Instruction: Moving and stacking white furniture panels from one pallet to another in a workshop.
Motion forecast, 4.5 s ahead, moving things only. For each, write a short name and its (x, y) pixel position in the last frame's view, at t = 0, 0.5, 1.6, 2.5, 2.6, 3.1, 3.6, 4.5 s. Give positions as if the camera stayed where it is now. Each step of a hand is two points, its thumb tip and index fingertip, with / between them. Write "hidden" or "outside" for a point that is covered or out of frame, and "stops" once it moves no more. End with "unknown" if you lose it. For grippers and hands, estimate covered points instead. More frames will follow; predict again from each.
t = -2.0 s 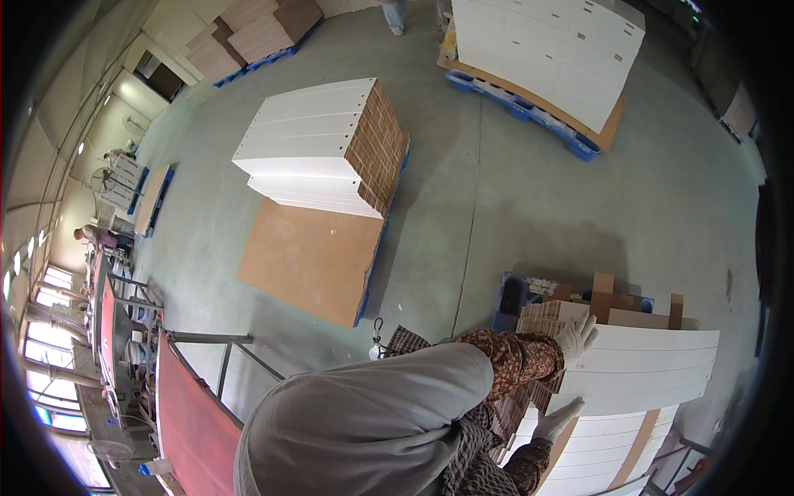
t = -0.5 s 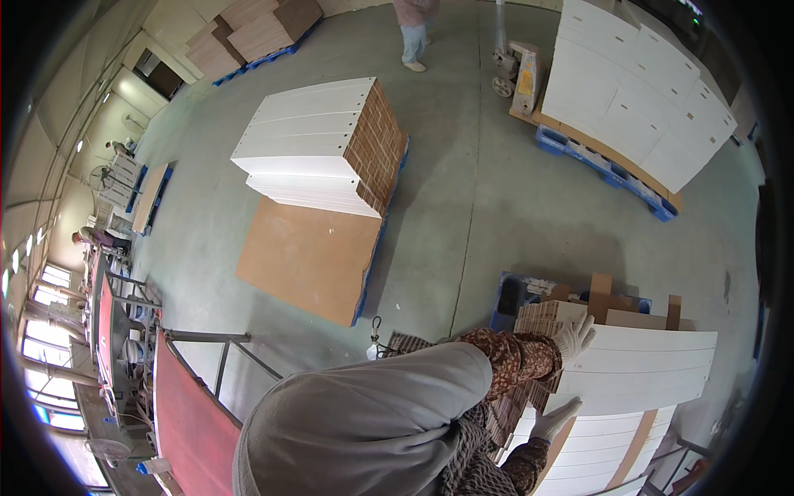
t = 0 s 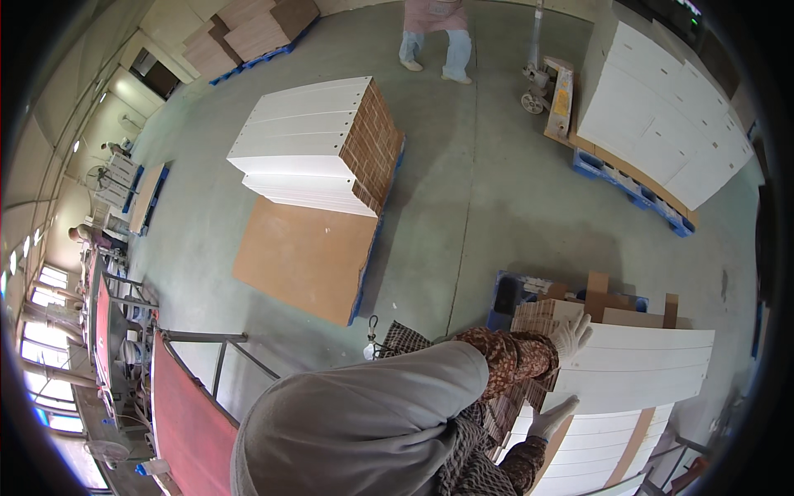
left hand: (569, 353)/(589, 328) (563, 352)/(586, 332) (538, 361)/(579, 319) (538, 360)/(579, 318) (537, 359)/(579, 317) (569, 369)/(585, 328) (573, 346)/(588, 324) (563, 349)/(585, 327)
right hand: (574, 404)/(572, 395) (570, 406)/(563, 396) (565, 392)/(556, 387) (566, 392)/(553, 390) (566, 392)/(554, 389) (572, 401)/(566, 388) (573, 398)/(575, 389) (569, 402)/(563, 392)

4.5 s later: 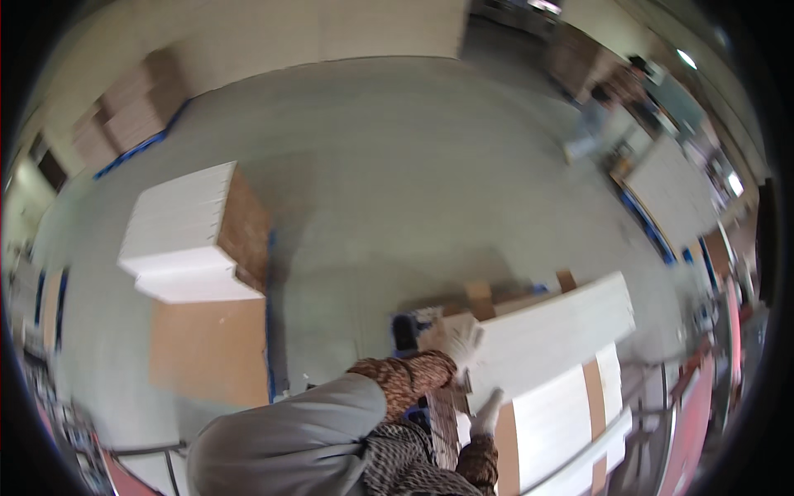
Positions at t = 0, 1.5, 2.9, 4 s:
left hand: (466, 352)/(477, 326) (442, 371)/(463, 318) unknown
right hand: (500, 391)/(491, 387) (481, 380)/(471, 381) (488, 386)/(477, 387) (490, 387)/(481, 384)

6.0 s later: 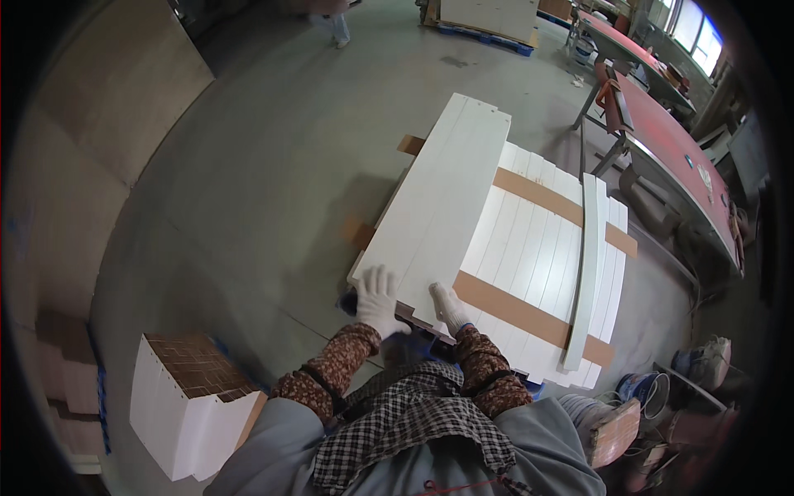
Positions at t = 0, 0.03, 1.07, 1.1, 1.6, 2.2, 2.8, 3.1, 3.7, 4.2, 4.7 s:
narrow white panel bundle: (592, 270) (592, 270) (592, 270) (592, 270) (588, 262) (568, 257) (484, 242) (498, 244) (486, 240) (498, 238) (473, 244)
left hand: (406, 327)/(387, 271) (410, 334)/(396, 276) (406, 323)/(400, 272) (404, 323)/(397, 272) (406, 325)/(399, 273) (412, 323)/(403, 274) (414, 324)/(406, 275) (414, 324)/(405, 275) (414, 324)/(405, 276) (417, 321)/(408, 274) (427, 305)/(427, 270)
right hand: (433, 285)/(433, 291) (432, 285)/(433, 291) (534, 308)/(550, 303) (548, 314)/(561, 312) (552, 344)/(573, 340) (516, 332)/(538, 332) (435, 330)/(459, 326) (455, 336)/(477, 328) (449, 323)/(475, 312) (454, 325)/(481, 311) (437, 344)/(459, 309)

